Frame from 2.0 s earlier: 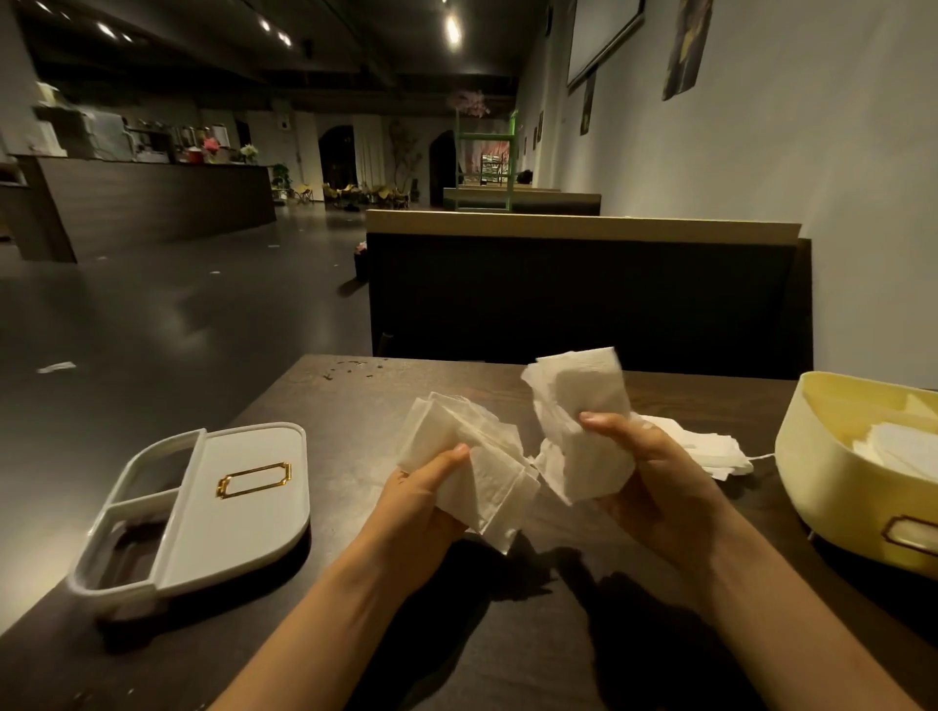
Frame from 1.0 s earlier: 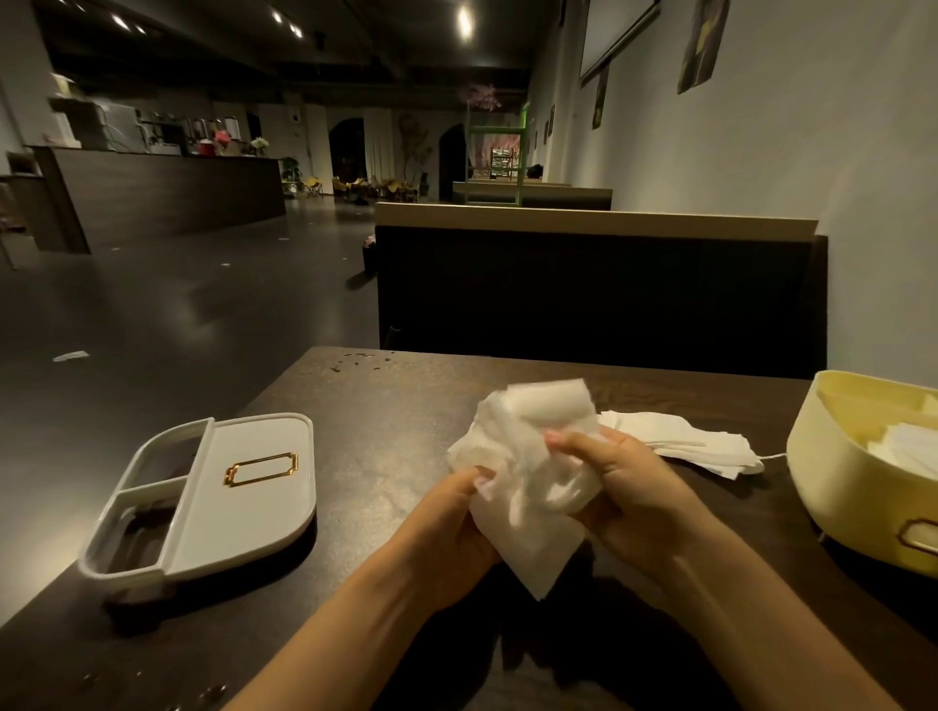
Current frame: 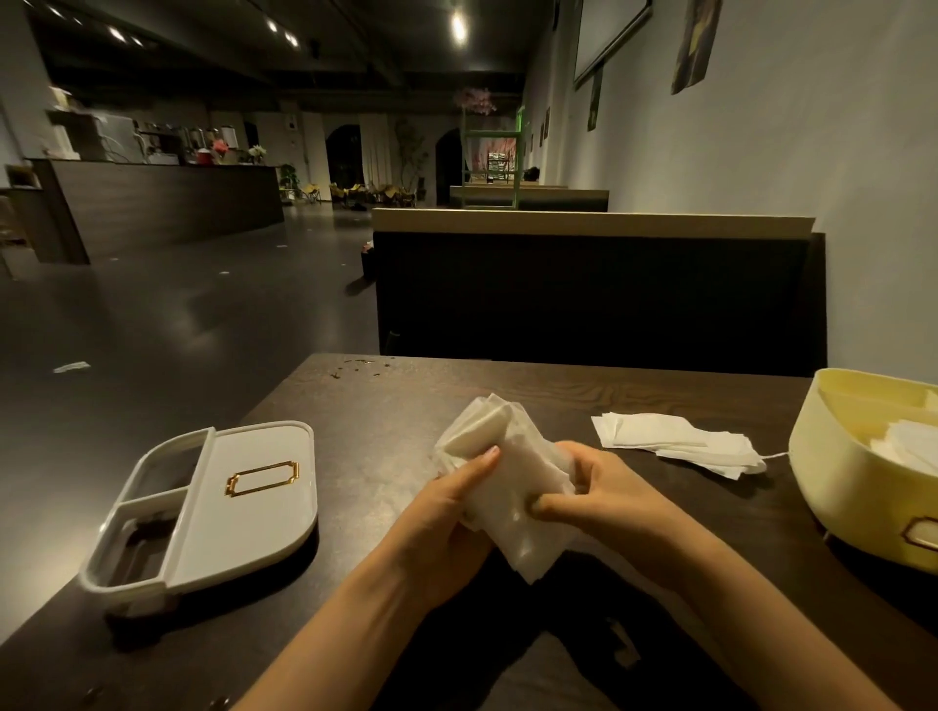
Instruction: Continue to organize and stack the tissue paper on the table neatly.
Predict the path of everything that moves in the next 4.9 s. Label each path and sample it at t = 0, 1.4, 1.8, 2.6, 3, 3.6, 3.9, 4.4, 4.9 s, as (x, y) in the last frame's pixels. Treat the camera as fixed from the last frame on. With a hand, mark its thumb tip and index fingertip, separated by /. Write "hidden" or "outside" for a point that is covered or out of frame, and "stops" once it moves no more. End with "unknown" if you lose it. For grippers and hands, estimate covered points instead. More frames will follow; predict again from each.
stack of white tissues: (507, 481) (510, 491) (518, 492) (528, 499) (525, 489) (521, 450) (484, 474) (499, 491) (503, 493)
small pile of white tissues: (679, 443) (679, 443) (679, 443) (679, 443) (679, 443) (679, 443) (679, 443) (641, 432) (637, 430)
left hand: (511, 455)/(527, 451) (497, 456)/(504, 460) (532, 491)/(511, 455) (502, 484)/(505, 464) (518, 492)/(516, 472) (488, 424)/(552, 447) (499, 457)/(512, 451) (501, 466)/(518, 459) (502, 469)/(520, 460)
right hand: (518, 511)/(519, 467) (524, 506)/(518, 463) (526, 461)/(521, 446) (574, 469)/(564, 490) (526, 514)/(522, 444) (534, 463)/(522, 456) (515, 477)/(518, 474) (680, 455)/(660, 420) (678, 442)/(668, 425)

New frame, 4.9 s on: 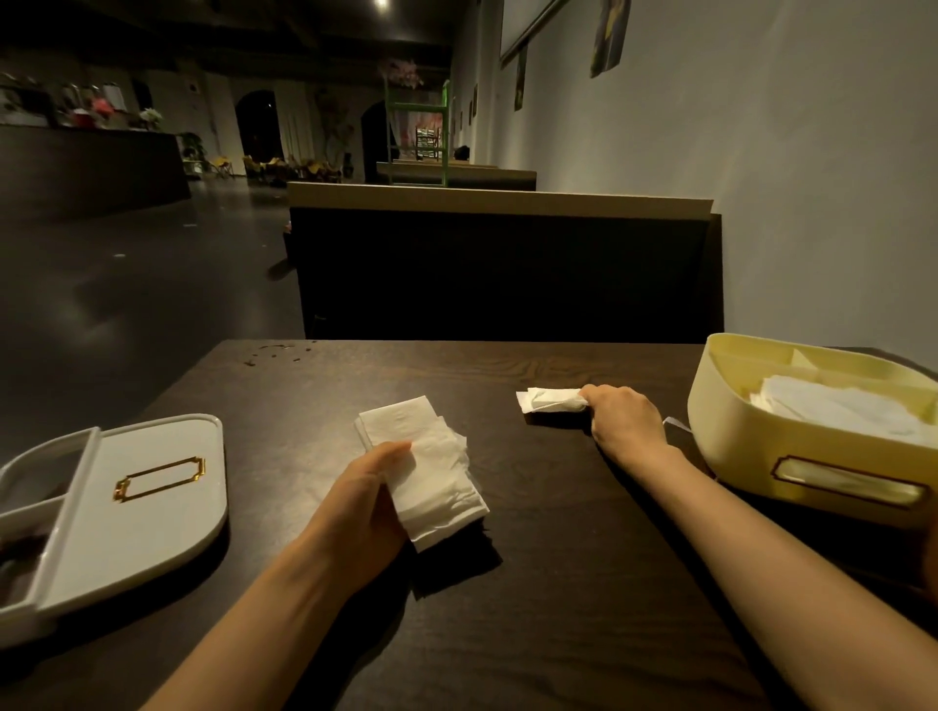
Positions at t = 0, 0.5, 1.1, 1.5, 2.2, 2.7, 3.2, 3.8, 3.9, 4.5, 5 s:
stack of white tissues: (425, 471) (431, 478) (420, 493) (450, 508) (442, 489) (476, 493) (451, 493) (439, 489) (444, 481) (401, 466) (409, 461)
small pile of white tissues: (557, 400) (532, 425) (470, 479) (476, 435) (469, 492) (487, 500) (475, 506) (475, 493) (486, 489) (466, 503) (484, 422)
left hand: (423, 447)/(442, 437) (430, 454)/(450, 449) (445, 455)/(485, 455) (450, 460)/(491, 456) (367, 397)/(474, 440) (493, 474)/(510, 455) (409, 417)/(470, 448) (386, 412)/(452, 434) (398, 423)/(461, 441) (399, 436)/(414, 437) (406, 448)/(421, 433)
right hand: (594, 409)/(585, 394) (531, 407)/(506, 409) (459, 472)/(438, 446) (493, 462)/(464, 406) (462, 483)/(444, 450) (472, 456)/(452, 469) (446, 501)/(445, 486) (464, 472)/(450, 479) (474, 461)/(455, 477) (460, 518)/(439, 479) (500, 438)/(471, 406)

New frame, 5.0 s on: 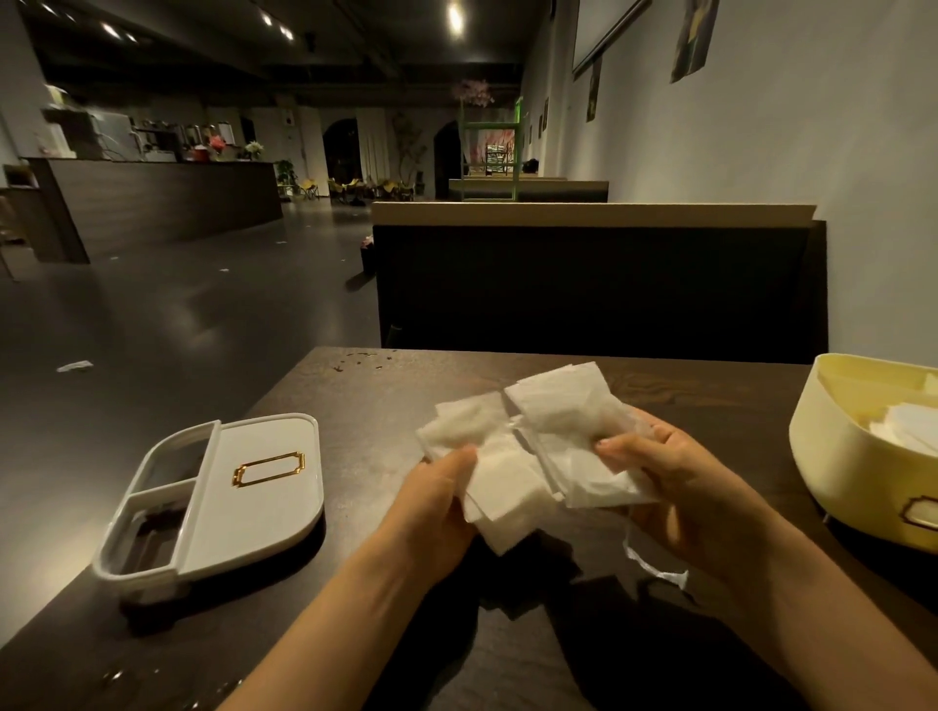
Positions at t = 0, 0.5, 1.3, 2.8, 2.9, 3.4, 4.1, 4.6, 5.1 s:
stack of white tissues: (491, 469) (539, 495) (535, 502) (540, 452) (540, 460) (555, 489) (545, 494) (548, 486) (565, 481)
small pile of white tissues: (576, 435) (550, 485) hidden hidden hidden hidden hidden hidden hidden
left hand: (489, 456)/(503, 443) (489, 411)/(565, 447) (538, 470)/(548, 460) (525, 456)/(507, 420) (515, 465)/(504, 423) (546, 432)/(532, 454) (499, 450)/(509, 433) (554, 502)/(540, 458) (574, 517)/(543, 442)
right hand: (589, 453)/(558, 419) (550, 494)/(550, 447) (561, 455)/(558, 452) (579, 453)/(568, 426) (582, 460)/(570, 432) (572, 418)/(581, 446) (577, 422)/(570, 458) (594, 409)/(581, 460) (582, 499)/(578, 447)

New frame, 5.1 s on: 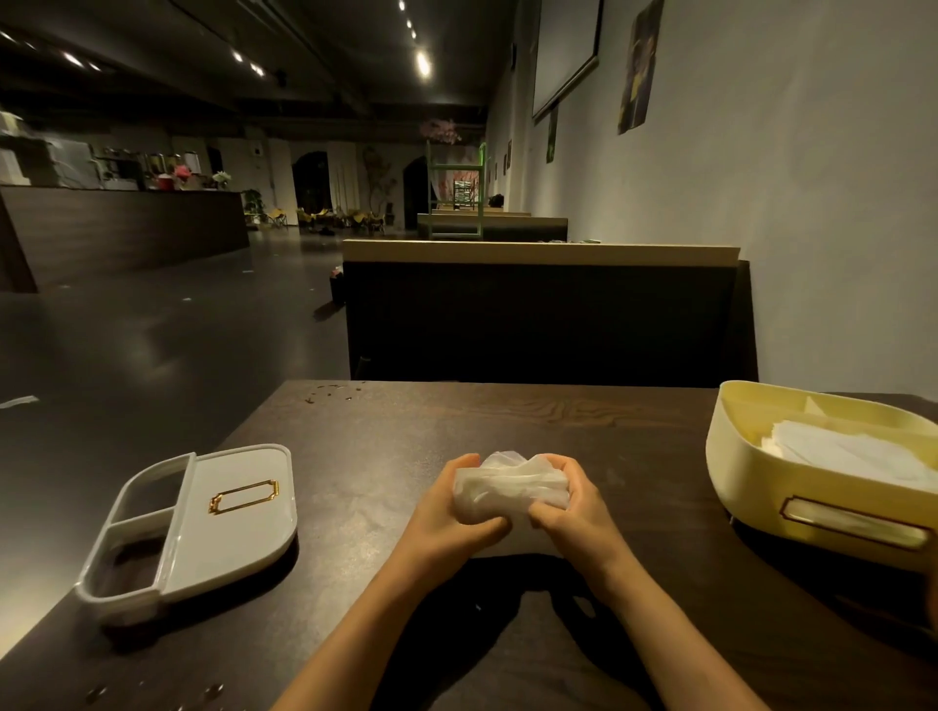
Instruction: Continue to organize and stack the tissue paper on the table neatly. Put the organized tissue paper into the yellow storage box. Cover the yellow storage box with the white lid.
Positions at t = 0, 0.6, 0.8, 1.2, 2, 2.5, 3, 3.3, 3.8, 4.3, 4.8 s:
stack of white tissues: (511, 495) (581, 476) (687, 427) (862, 393) (865, 439) (850, 459) (847, 464) (852, 446) (838, 439) stops
left hand: (516, 525)/(493, 462) (565, 485)/(569, 464) (672, 431)/(667, 422) (829, 401)/(810, 401) (835, 416)/(825, 404) (834, 437)/(822, 436) (821, 444)/(807, 439) (818, 420)/(815, 417) (759, 366)/(765, 370) (493, 416)/(503, 433) (349, 319)/(352, 333)
right hand: (526, 512)/(524, 466) (606, 482)/(588, 466) (716, 421)/(700, 419) (903, 408)/(890, 407) (891, 453)/(891, 433) (877, 457)/(842, 442) (893, 487)/(845, 452) (896, 434)/(858, 425) (832, 384)/(805, 375) (519, 429)/(514, 429) (387, 347)/(387, 350)

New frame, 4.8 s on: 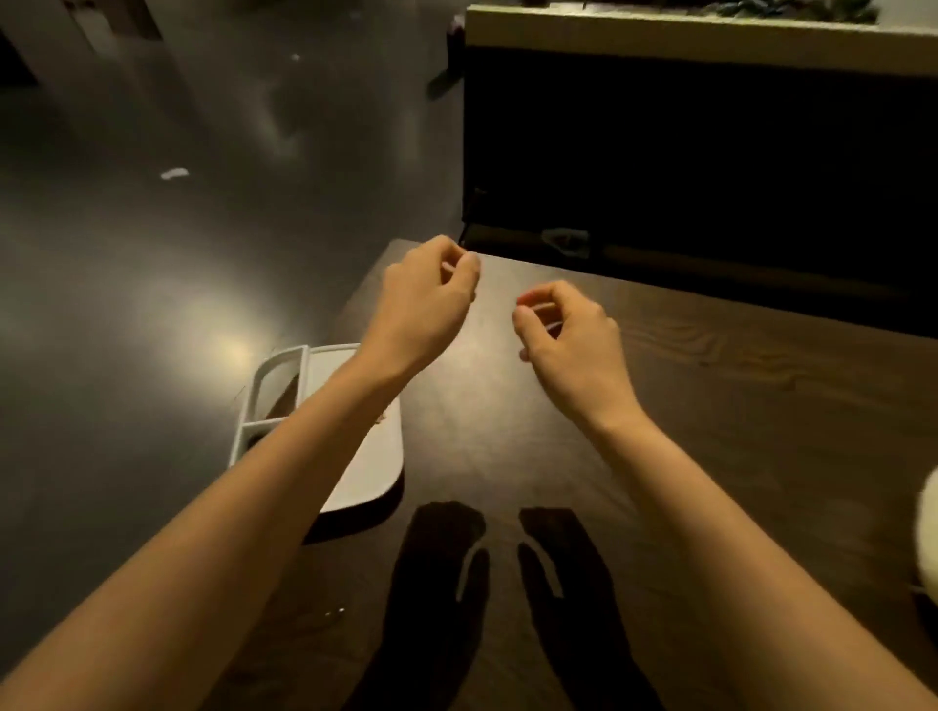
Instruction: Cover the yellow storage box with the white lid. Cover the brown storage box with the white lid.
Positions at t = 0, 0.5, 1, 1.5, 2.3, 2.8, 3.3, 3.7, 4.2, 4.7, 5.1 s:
white lid with gold handle: (334, 425) (326, 427) (351, 388) (742, 396) outside outside outside outside outside stops
white lid with gold handle: hidden hidden (341, 421) (341, 421) (341, 421) (341, 421) (341, 421) (341, 421) (341, 421) (353, 442) (382, 422)
left hand: (471, 247)/(473, 264) (267, 394)/(254, 404) (266, 330)/(289, 332) (705, 270)/(744, 265) outside outside outside outside (604, 314)/(603, 291) (259, 418)/(248, 417) (264, 382)/(278, 378)
right hand: (518, 297)/(516, 292) (384, 405)/(403, 411) (419, 353)/(428, 379) (879, 279)/(859, 324) outside outside outside outside (647, 371)/(661, 333) (378, 417)/(420, 397) (384, 397)/(423, 392)

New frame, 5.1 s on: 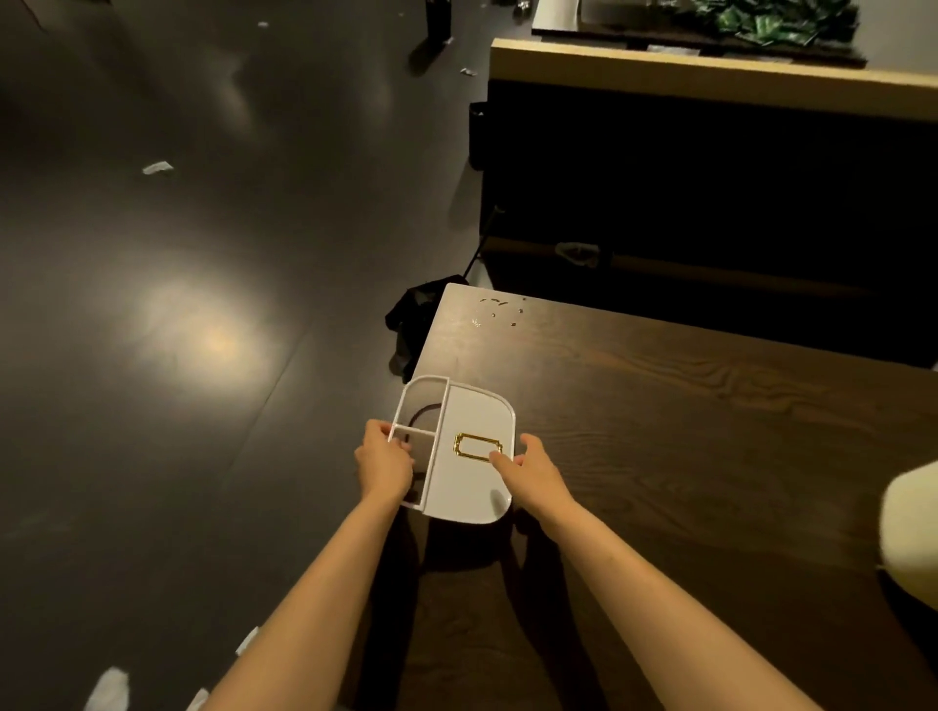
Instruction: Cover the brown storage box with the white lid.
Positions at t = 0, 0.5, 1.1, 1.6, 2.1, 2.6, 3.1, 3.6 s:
white lid with gold handle: (456, 449) (635, 450) outside outside outside outside outside outside
left hand: (389, 440)/(397, 434) (617, 377)/(632, 372) outside outside outside outside outside outside
right hand: (494, 452)/(514, 439) (729, 368)/(715, 385) outside outside outside outside outside outside

